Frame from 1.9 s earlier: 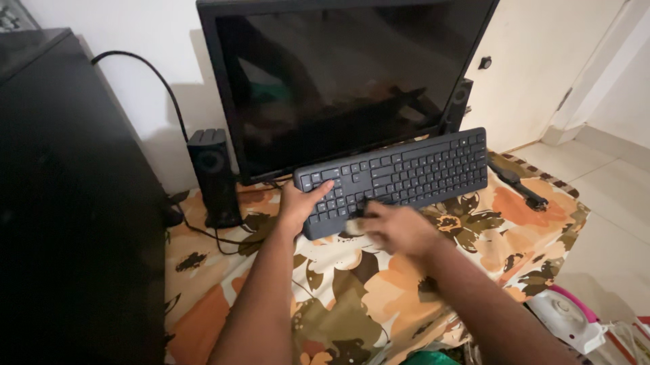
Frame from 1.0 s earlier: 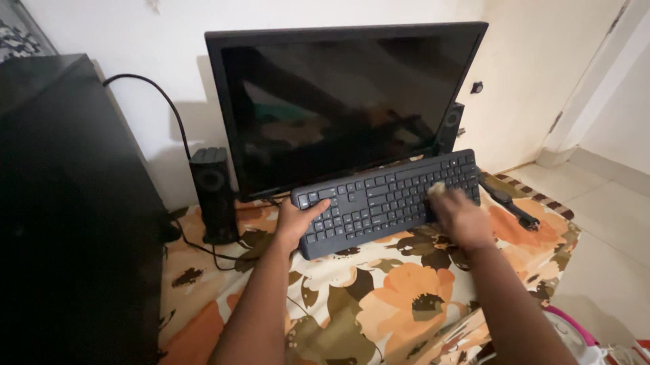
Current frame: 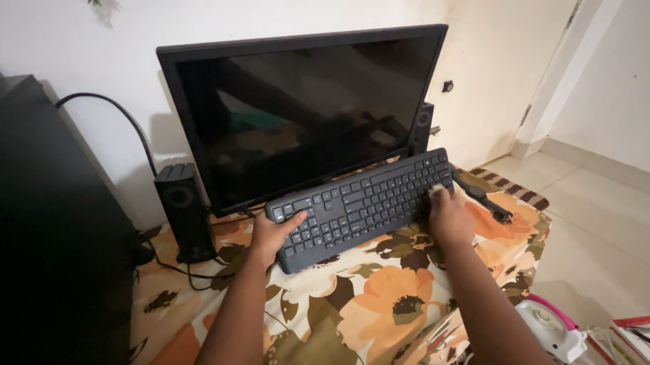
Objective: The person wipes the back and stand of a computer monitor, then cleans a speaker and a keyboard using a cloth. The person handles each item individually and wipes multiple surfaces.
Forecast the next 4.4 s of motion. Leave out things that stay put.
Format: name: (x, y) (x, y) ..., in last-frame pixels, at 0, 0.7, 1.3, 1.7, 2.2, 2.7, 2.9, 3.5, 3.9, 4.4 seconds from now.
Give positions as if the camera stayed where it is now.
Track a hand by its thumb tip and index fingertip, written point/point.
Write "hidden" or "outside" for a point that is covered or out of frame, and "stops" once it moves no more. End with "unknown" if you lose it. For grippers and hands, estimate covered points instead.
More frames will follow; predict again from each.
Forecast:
small pale yellow cloth: (437, 193) (412, 182) (322, 201) (406, 163) (382, 167) (408, 172) (383, 170) (407, 173) (336, 192) (359, 186)
right hand: (429, 204)/(435, 198) (415, 201)/(408, 190) (340, 217)/(324, 199) (398, 173)/(402, 157) (383, 189)/(381, 164) (403, 184)/(409, 170) (381, 188)/(382, 169) (399, 186)/(407, 167) (347, 208)/(342, 184) (366, 199)/(365, 181)

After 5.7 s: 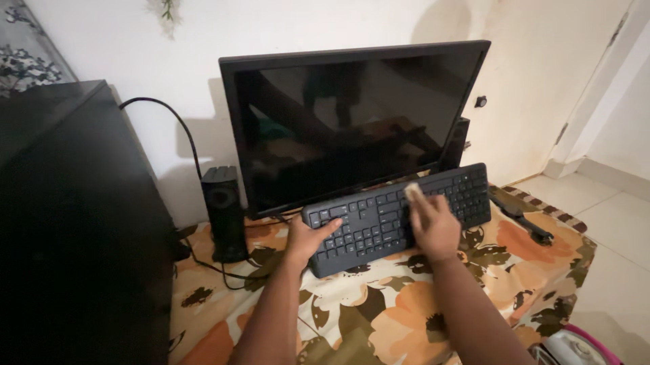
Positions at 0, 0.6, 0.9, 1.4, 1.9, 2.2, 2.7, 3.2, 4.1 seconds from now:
black keyboard: (401, 218) (401, 220) (401, 220) (401, 221) (404, 221) (402, 221) (403, 219) (402, 225) (401, 267)
small pale yellow cloth: (412, 193) (407, 189) (443, 187) (457, 191) (414, 193) (401, 199) (349, 228) (476, 207) (479, 227)
left hand: (339, 222)/(332, 215) (340, 223)/(333, 213) (340, 223)/(333, 216) (340, 224)/(333, 216) (341, 225)/(333, 218) (340, 225)/(332, 216) (341, 223)/(334, 216) (337, 219)/(330, 211) (352, 262)/(365, 247)
right hand: (416, 208)/(414, 190) (411, 206)/(405, 186) (433, 202)/(434, 181) (446, 201)/(452, 184) (412, 214)/(410, 193) (401, 216)/(406, 208) (360, 239)/(356, 232) (468, 208)/(479, 207) (477, 227)/(484, 222)

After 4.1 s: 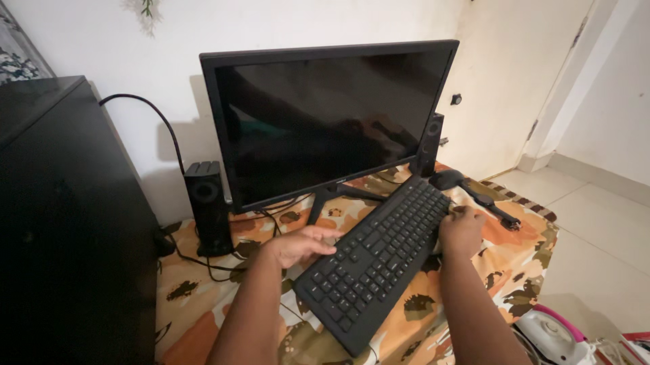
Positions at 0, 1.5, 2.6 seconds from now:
small pale yellow cloth: (453, 215) (411, 221) (421, 223)
left hand: (335, 252)/(347, 238) (328, 228)/(332, 228) (398, 276)/(393, 246)
right hand: (451, 216)/(458, 210) (416, 235)/(409, 229) (424, 238)/(423, 226)

